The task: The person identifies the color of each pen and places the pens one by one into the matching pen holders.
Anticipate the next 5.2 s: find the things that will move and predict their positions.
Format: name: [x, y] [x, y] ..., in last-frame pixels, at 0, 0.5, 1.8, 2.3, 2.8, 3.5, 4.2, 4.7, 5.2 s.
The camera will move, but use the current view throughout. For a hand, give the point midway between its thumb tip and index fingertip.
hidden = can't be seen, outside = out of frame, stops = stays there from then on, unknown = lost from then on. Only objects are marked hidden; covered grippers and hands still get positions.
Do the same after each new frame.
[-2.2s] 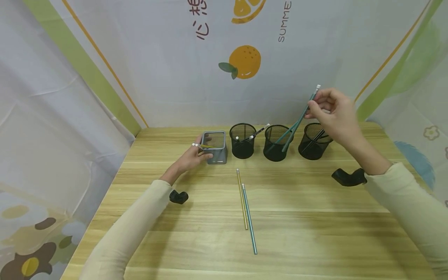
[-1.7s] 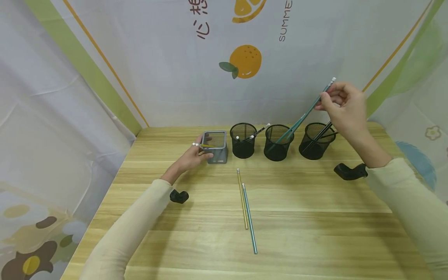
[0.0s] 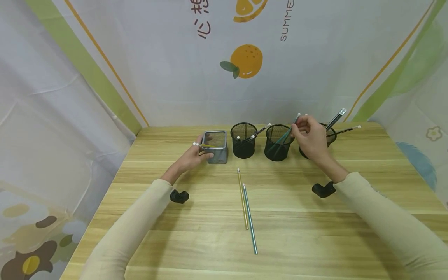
teal pencil: [251, 219] [251, 219] [251, 219] [251, 219] [251, 219] [250, 219] [267, 213] [272, 212] [282, 203]
right hand: [291, 125] [290, 127] [278, 166] [266, 173] [248, 194] [247, 198] [251, 196] [252, 197] [262, 191]

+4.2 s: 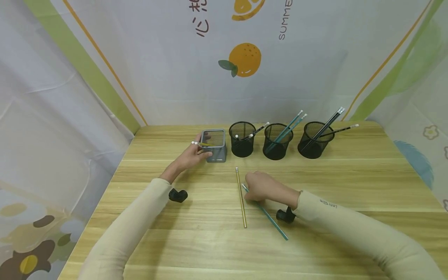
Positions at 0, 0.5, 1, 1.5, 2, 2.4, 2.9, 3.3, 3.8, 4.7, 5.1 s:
teal pencil: [265, 212] [271, 211] [281, 201] [289, 187] [289, 172] [295, 147] [306, 121] [313, 109] [303, 119] [288, 134] [286, 136]
right hand: [250, 194] [251, 196] [260, 190] [269, 174] [274, 158] [288, 130] [309, 104] [322, 95] [315, 104] [294, 128] [290, 133]

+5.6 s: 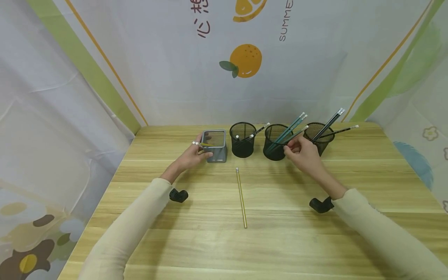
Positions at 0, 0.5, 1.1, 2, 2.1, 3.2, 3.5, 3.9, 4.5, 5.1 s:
yellow pencil: [242, 198] [242, 198] [242, 198] [242, 198] [241, 197] [251, 200] [250, 196] [245, 184] [232, 164] [222, 143]
right hand: [284, 148] [270, 161] [253, 170] [236, 186] [236, 189] [242, 190] [242, 185] [238, 175] [227, 160] [217, 143]

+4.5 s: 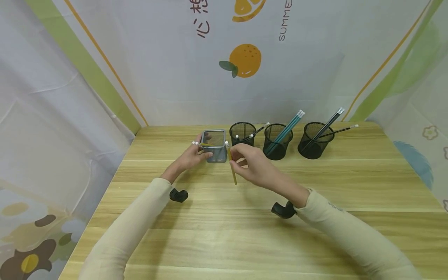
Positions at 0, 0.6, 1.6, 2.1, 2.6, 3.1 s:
yellow pencil: [232, 164] [222, 143] [211, 145] [208, 144] stops
right hand: [226, 160] [216, 142] [204, 143] [202, 143] [206, 147] [210, 148]

